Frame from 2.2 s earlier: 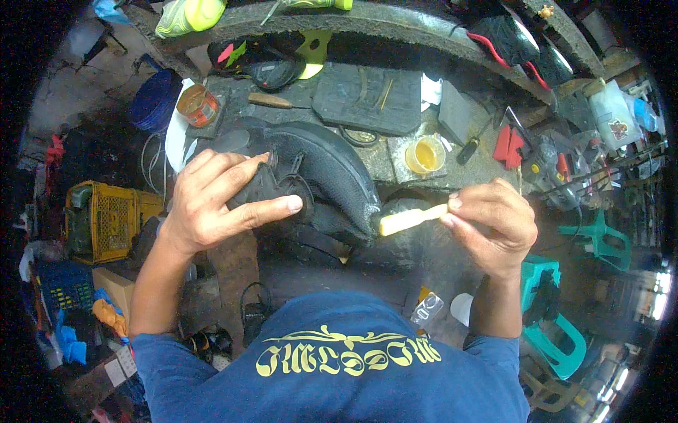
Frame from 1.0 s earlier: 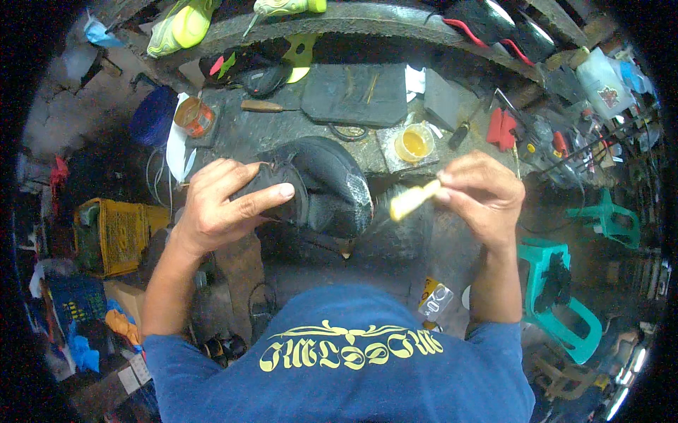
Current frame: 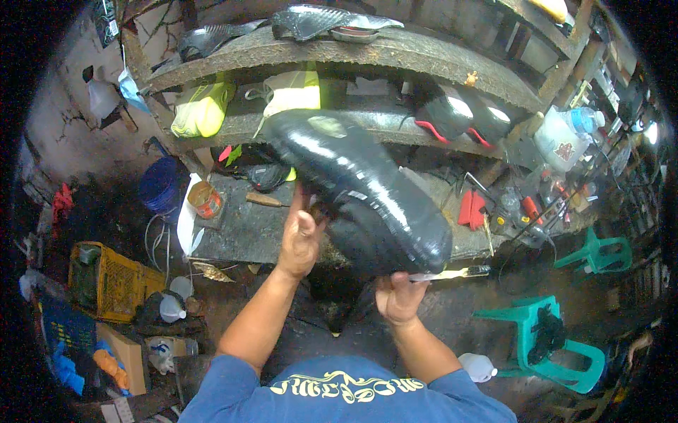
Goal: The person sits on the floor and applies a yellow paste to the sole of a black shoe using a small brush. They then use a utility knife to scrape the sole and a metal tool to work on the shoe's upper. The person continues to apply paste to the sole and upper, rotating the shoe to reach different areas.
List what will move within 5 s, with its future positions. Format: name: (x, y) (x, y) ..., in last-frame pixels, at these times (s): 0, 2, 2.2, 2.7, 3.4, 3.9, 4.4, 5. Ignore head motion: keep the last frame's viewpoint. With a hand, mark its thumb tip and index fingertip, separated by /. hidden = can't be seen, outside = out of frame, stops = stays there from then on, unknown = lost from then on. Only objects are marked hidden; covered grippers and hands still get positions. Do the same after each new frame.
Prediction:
black high-top shoe: (362, 192) (387, 97) stops
black high-top shoe: hidden outside outside outside (270, 246) (277, 272) (302, 290) (319, 300)
glue-coated toothbrush: (450, 274) (424, 124) (442, 185) (447, 252) (378, 244) (355, 295) (370, 275) (415, 280)
left hand: (301, 214)/(310, 183) (272, 256)/(277, 255) (124, 38)/(131, 30) (131, 8)/(108, 6) (164, 321)/(169, 269) (289, 297)/(245, 229) (315, 312)/(279, 264) (312, 320)/(294, 286)
right hand: (383, 273)/(410, 246) (383, 121)/(410, 113) (401, 164)/(419, 149) (405, 230)/(409, 213) (299, 264)/(302, 221) (289, 313)/(297, 265) (313, 302)/(314, 277) (372, 296)/(368, 277)

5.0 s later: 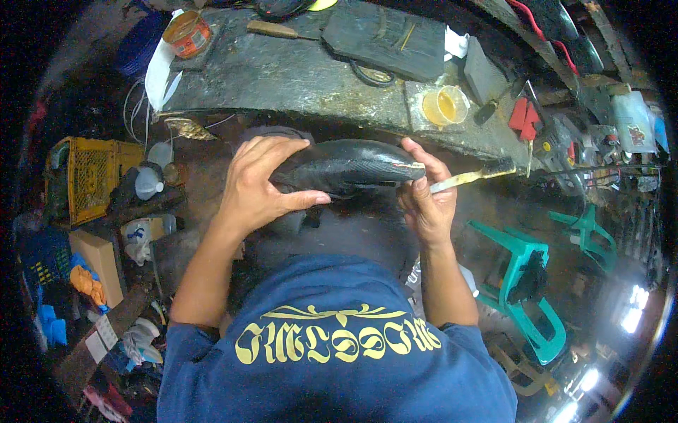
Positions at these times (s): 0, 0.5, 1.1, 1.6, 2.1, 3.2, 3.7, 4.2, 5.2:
black high-top shoe: (334, 169) (333, 164) (340, 161) (322, 173) (323, 144) (195, 52) (138, 114) (141, 123) (88, 165)
glue-coated toothbrush: (472, 176) (462, 172) (460, 169) (455, 147) (499, 179) (512, 137) (467, 107) (466, 123) (466, 127)
left hand: (321, 197)/(303, 145) (311, 197)/(283, 146) (313, 197)/(289, 145) (300, 203)/(274, 159) (310, 315)/(325, 253) (135, 116)/(221, 13) (96, 220)/(163, 69) (90, 213)/(154, 52) (60, 227)/(96, 105)
right hand: (413, 178)/(409, 151) (396, 189)/(405, 134) (367, 180)/(419, 132) (391, 175)/(391, 147) (428, 160)/(428, 145) (483, 143)/(477, 138) (466, 125)/(467, 116) (475, 148)/(476, 144) (468, 162)/(471, 164)

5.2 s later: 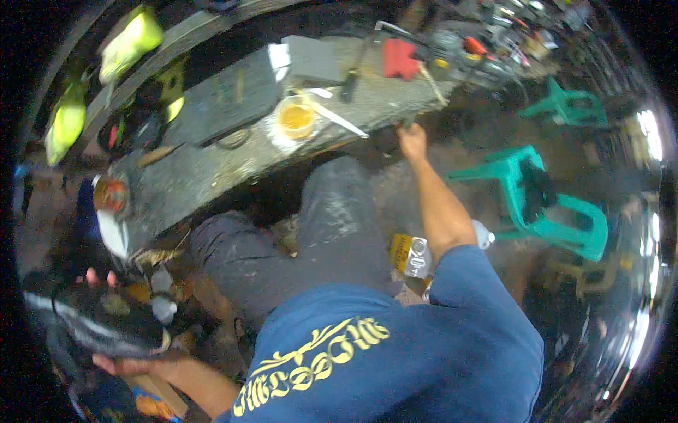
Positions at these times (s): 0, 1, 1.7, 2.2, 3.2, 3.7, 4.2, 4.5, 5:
black high-top shoe: (93, 317) (93, 273) (111, 263) (121, 293) (132, 336) (158, 279) (187, 249) (201, 240) (206, 237)
orange and black utility knife: hidden hidden hidden hidden (414, 128) (405, 192) (329, 234) (310, 240) (283, 239)
left hand: (94, 356)/(81, 282) (98, 327)/(87, 249) (119, 307)/(110, 238) (133, 330)/(116, 260) (170, 399)/(115, 311) (175, 318)/(178, 245) (206, 262)/(199, 244) (205, 249)/(212, 229) (216, 252)/(237, 232)
right hand: (398, 130)/(403, 129) (399, 125)/(403, 117) (406, 159)/(419, 154) (420, 143)/(426, 130) (415, 136)/(426, 132) (387, 236)/(384, 207) (351, 239)/(322, 252) (326, 252)/(310, 232) (292, 248)/(277, 236)

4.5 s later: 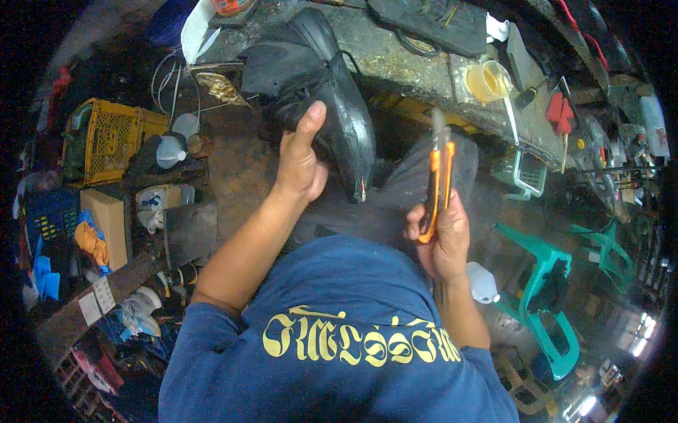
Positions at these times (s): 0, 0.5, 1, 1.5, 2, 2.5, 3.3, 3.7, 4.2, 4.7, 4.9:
black high-top shoe: (316, 97) (326, 98) (326, 100) (326, 97) (343, 97) (342, 94) (332, 89) (342, 91) stops
orange and black utility knife: (436, 185) (412, 163) (417, 167) (414, 165) (447, 200) (468, 205) (471, 123) (470, 197) (436, 217) stops
left hand: (318, 107)/(331, 97) (331, 119)/(356, 121) (354, 145)/(363, 137) (361, 143)/(358, 129) (381, 130)/(381, 117) (384, 135)/(362, 107) (363, 133)/(360, 111) (389, 135)/(361, 108) stops
right hand: (452, 207)/(433, 178) (421, 178)/(401, 157) (415, 180)/(406, 164) (403, 183)/(403, 163) (438, 223)/(442, 202) (483, 217)/(469, 181) (452, 97)/(463, 88) (452, 172)/(471, 138) (413, 194)/(428, 166) (412, 188)/(425, 162) (413, 186)/(424, 161)

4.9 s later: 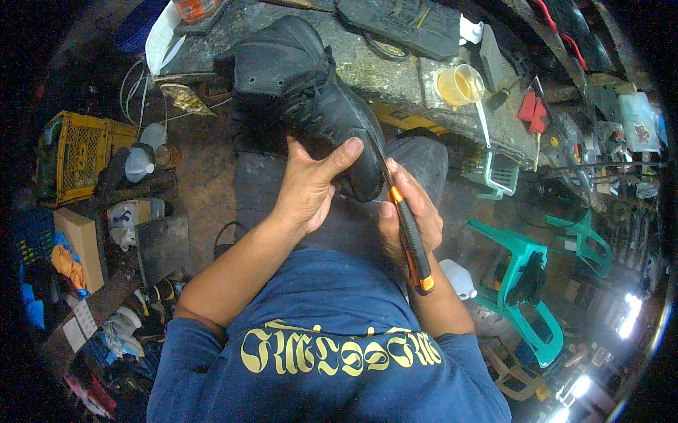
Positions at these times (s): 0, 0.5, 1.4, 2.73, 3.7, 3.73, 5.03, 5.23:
black high-top shoe: (309, 102) (309, 102) (281, 111) (273, 94) (266, 92) (265, 93) (266, 88) (266, 88)
orange and black utility knife: (405, 224) (404, 225) (475, 236) (511, 148) (476, 169) (476, 169) hidden hidden
left hand: (358, 146)/(329, 114) (348, 135)/(323, 111) (269, 140)/(302, 125) (249, 120)/(281, 105) (237, 119)/(266, 105) (237, 118)/(267, 105) unknown
right hand: (382, 198)/(393, 173) (380, 200)/(387, 176) (467, 206)/(492, 196) (517, 144)/(521, 140) (485, 184)/(501, 194) (484, 186)/(501, 195) (482, 184)/(478, 184) (478, 183)/(474, 175)

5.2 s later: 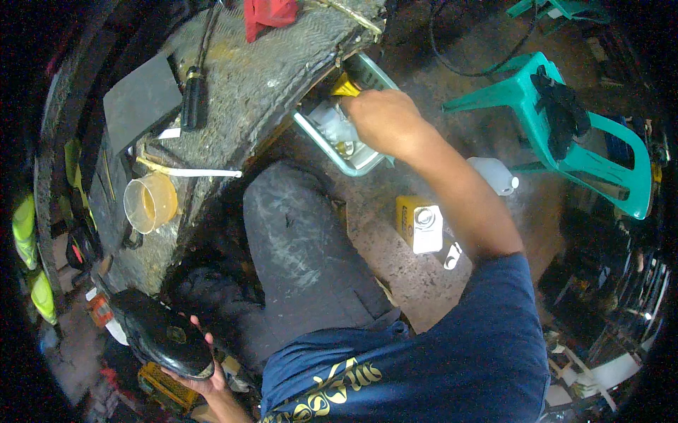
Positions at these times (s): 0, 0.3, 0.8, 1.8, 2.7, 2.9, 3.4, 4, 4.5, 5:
black high-top shoe: (157, 332) (157, 332) (158, 331) (160, 329) (274, 310) (278, 297) (281, 298) (278, 302) (274, 301) (281, 285)
left hand: (162, 369)/(163, 323) (160, 367)/(161, 322) (161, 368)/(163, 320) (173, 354)/(178, 315) (183, 310)/(187, 301) (166, 277)/(173, 265) (191, 309)/(192, 301) (177, 302)/(176, 294) stops
right hand: (360, 121)/(351, 115) (344, 131)/(341, 117) (352, 121)/(339, 114) (350, 77)/(360, 61) (303, 332)/(268, 252) (332, 342)/(306, 253) (342, 332)/(306, 249) (337, 337)/(309, 256) (330, 334)/(305, 256) (331, 321)/(314, 250)

